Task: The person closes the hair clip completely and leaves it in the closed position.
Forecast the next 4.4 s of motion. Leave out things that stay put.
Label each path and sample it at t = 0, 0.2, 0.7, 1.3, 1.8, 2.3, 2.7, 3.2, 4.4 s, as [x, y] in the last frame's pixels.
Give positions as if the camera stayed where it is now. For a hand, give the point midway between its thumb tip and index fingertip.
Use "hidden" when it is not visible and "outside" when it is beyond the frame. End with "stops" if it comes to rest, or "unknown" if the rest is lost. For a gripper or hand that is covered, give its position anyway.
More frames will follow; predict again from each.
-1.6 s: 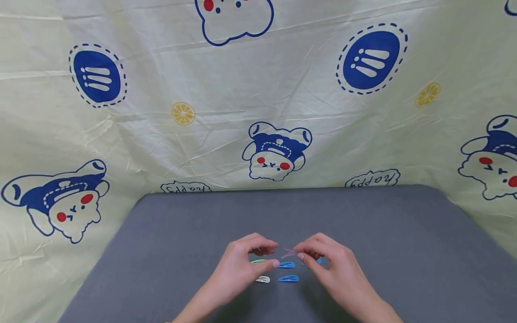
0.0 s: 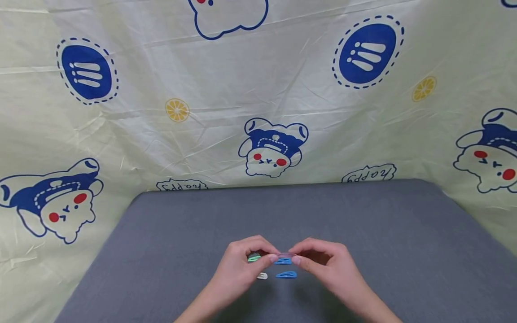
pink snap hair clip: [285, 255] [286, 260] [286, 257] [287, 257] [290, 258] [297, 258] [305, 260] [311, 264] [314, 268]
left hand: [290, 254] [290, 258] [291, 255] [289, 257] [291, 260] [298, 260] [305, 261] [310, 265] [314, 270]
right hand: [299, 253] [300, 258] [301, 254] [298, 257] [300, 258] [309, 258] [319, 260] [324, 264] [326, 267]

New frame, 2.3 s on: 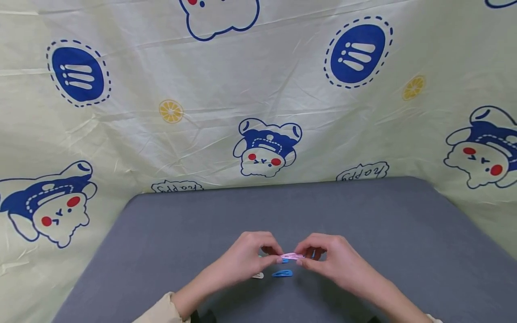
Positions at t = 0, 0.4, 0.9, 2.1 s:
pink snap hair clip: [292, 257] [300, 258] [306, 262] [309, 266]
left hand: [292, 258] [300, 259] [305, 263] [309, 268]
right hand: [303, 256] [313, 257] [318, 261] [321, 264]

